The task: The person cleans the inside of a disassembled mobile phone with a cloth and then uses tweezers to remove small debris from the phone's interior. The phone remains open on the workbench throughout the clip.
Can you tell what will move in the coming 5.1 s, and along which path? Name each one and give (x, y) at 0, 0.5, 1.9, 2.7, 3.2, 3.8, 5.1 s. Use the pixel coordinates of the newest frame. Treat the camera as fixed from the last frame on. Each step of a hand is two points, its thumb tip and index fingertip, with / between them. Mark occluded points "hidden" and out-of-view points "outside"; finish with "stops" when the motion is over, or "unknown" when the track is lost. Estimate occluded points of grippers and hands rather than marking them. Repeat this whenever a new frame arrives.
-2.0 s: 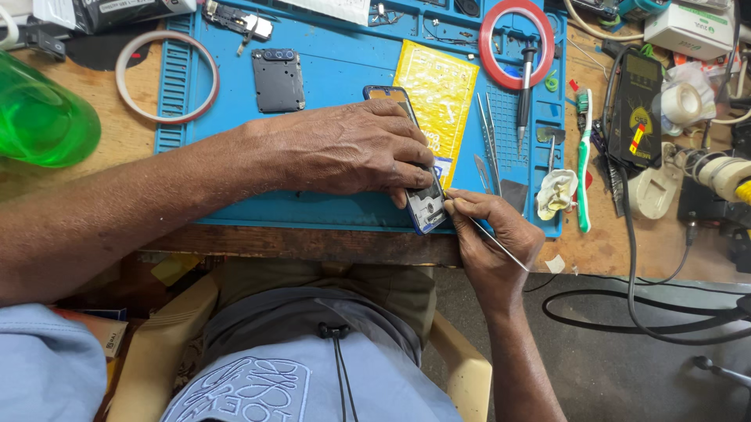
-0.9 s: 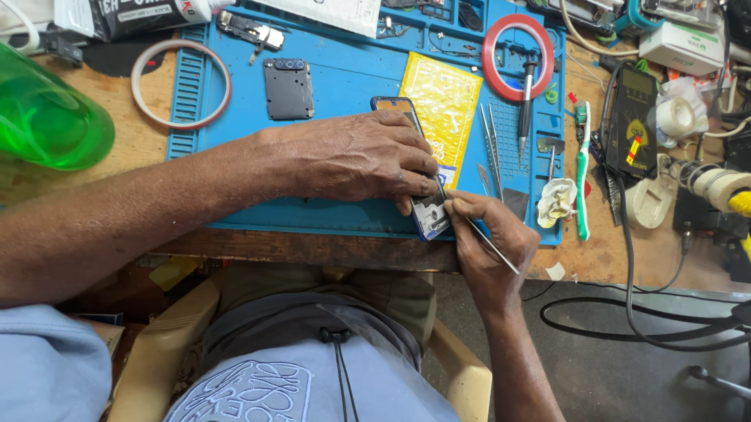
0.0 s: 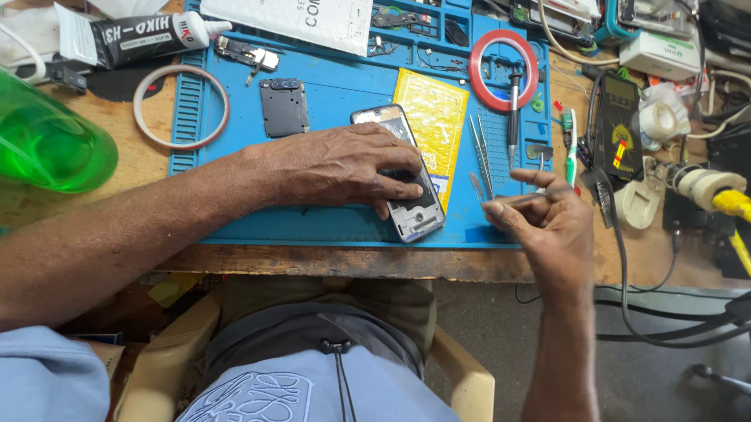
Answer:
crumpled pale cloth: (557, 209) (571, 214) (433, 210) (428, 194) (424, 179) (422, 179) (419, 162)
thin metal scraper tool: (522, 198) (508, 168) stops
right hand: (493, 207)/(512, 181) (573, 197)/(578, 190) (442, 185)/(447, 191) (441, 181)/(445, 183) (435, 177)/(438, 177) (430, 166)/(434, 167) (431, 159)/(434, 159)

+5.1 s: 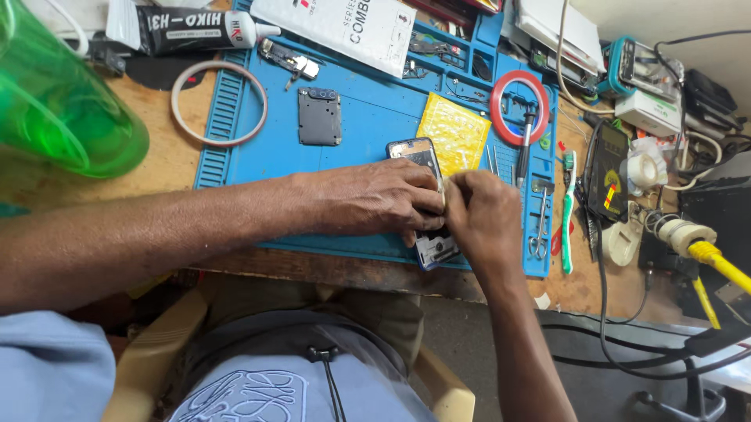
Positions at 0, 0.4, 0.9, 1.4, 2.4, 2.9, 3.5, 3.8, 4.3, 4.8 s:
opened mobile phone: (424, 203) (422, 200) (432, 206) (433, 204) (432, 201) (431, 202) (432, 208) (430, 209) (431, 210) (435, 214)
crumpled pale cloth: (445, 188) (488, 174) (451, 222) (446, 205) (439, 180) (445, 194) (445, 197) (444, 195) (439, 186) (434, 168)
left hand: (408, 237)/(442, 224) (401, 236)/(438, 225) (400, 226)/(441, 174) (400, 216)/(434, 178) (407, 217)/(433, 183) (405, 218)/(421, 184) (402, 219)/(431, 182) (404, 217)/(426, 186) stops
right hand: (453, 185)/(454, 186) (494, 154)/(491, 149) (466, 218)/(467, 212) (460, 189)/(462, 195) (455, 172)/(458, 174) (455, 176)/(458, 181) (453, 169)/(457, 179) (453, 169)/(459, 180) (452, 164)/(455, 169) (454, 156)/(454, 159)

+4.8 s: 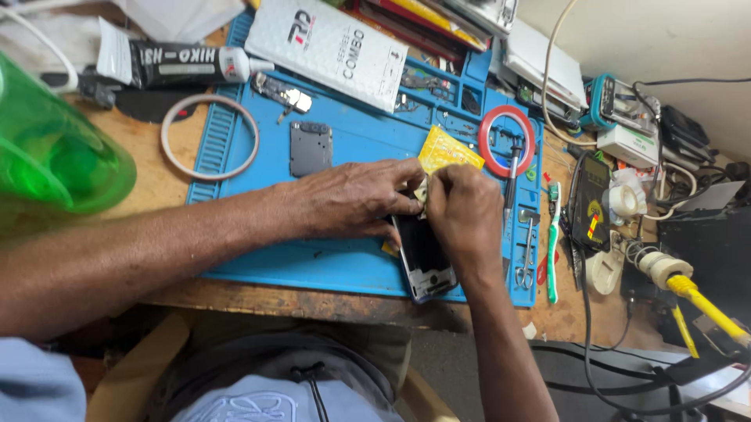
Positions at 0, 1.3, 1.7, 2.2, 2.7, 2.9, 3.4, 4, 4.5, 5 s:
crumpled pale cloth: (421, 193) (449, 238) (426, 200) (436, 230) (418, 178) (506, 189) (535, 212) stops
metal tweezers: (484, 201) (484, 201) (484, 201) (484, 201) (484, 201) (484, 201) (484, 201) (528, 223) (513, 262) (491, 278)
left hand: (391, 246)/(413, 215) (393, 250)/(426, 210) (392, 247)/(423, 212) (390, 246)/(417, 211) (395, 244)/(419, 210) (388, 246)/(420, 206) (412, 237)/(432, 195) (393, 252)/(411, 224) (420, 282)/(435, 240) (446, 244)/(450, 231)
right hand: (440, 183)/(440, 185) (468, 243)/(463, 231) (438, 204)/(441, 207) (440, 213)/(446, 218) (436, 191)/(439, 191) (519, 196)/(519, 179) (483, 260)/(492, 242) (475, 261)/(477, 237) (506, 298)/(510, 270) (493, 297)/(497, 274)

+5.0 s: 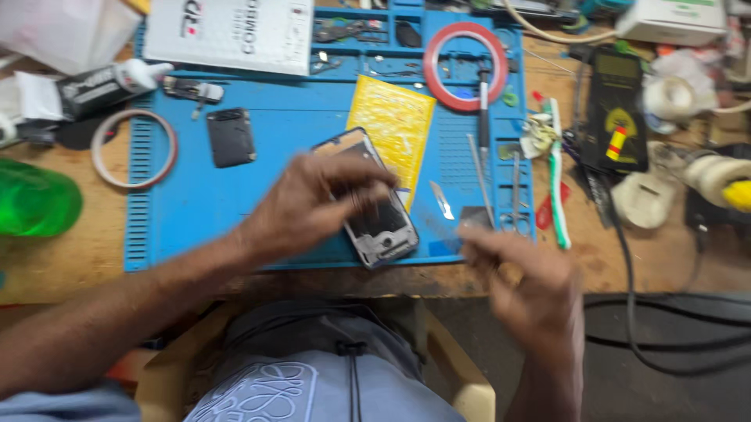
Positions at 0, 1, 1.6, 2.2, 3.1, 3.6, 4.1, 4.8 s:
thin metal scraper tool: (481, 181) (473, 159) (480, 206) (493, 257) (443, 196) (439, 201) (428, 239) (420, 236)
metal tweezers: (448, 233) (555, 144) stops
left hand: (382, 200)/(394, 184) (364, 290)/(392, 241) (370, 286)/(389, 245) (353, 255)/(365, 194) (350, 236)/(379, 185) (352, 241)/(375, 189) (348, 245)/(373, 194) (348, 243)/(378, 195)
right hand: (479, 253)/(477, 225) (491, 192)/(486, 154) (483, 213)/(490, 163) (438, 227)/(439, 213) (404, 186)/(407, 175) (402, 190)/(405, 179) (398, 202)/(398, 193) (395, 202)/(392, 191)

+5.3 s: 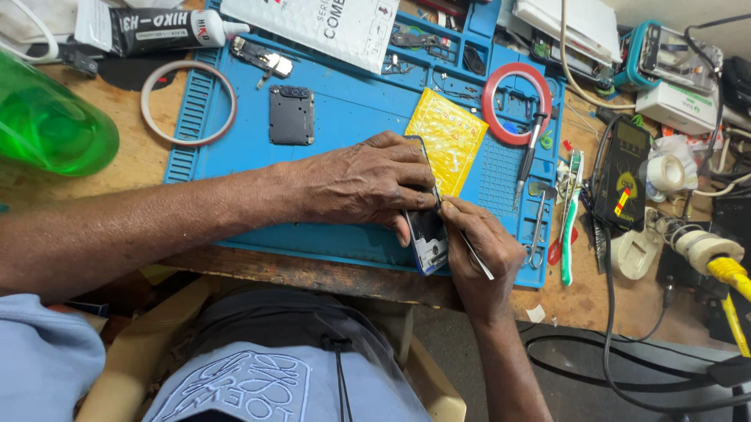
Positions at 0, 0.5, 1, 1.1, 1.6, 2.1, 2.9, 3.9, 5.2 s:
thin metal scraper tool: (473, 251) (470, 258) (471, 258) (468, 247) (472, 246) (469, 253) (467, 246) (491, 233) (489, 216)
right hand: (449, 216)/(449, 202) (448, 218)/(446, 205) (449, 218)/(446, 204) (449, 220)/(444, 205) (448, 215)/(447, 201) (448, 221)/(444, 203) (447, 217)/(440, 196) (448, 199)/(452, 192) (447, 190)/(453, 184)

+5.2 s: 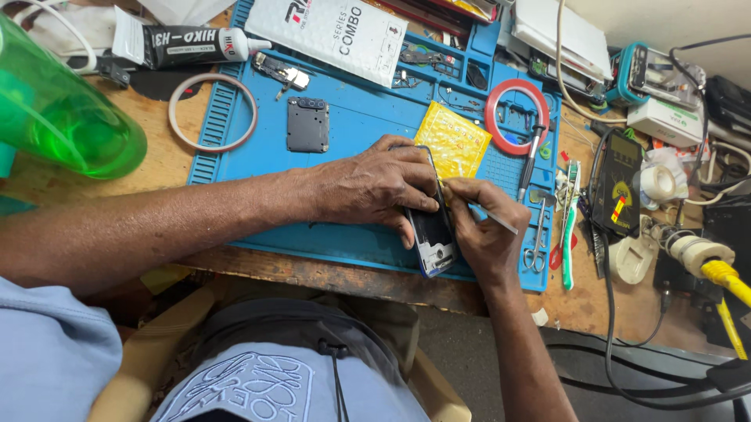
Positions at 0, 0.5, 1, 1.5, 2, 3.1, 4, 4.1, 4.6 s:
thin metal scraper tool: (488, 213) (489, 220) (487, 214) (490, 219) (487, 208) (496, 231) (490, 197) stops
right hand: (449, 190)/(455, 183) (451, 189)/(453, 181) (450, 191)/(452, 184) (452, 193)/(452, 186) (452, 193)/(452, 187) (455, 211)/(456, 205) (455, 183)/(454, 172) stops

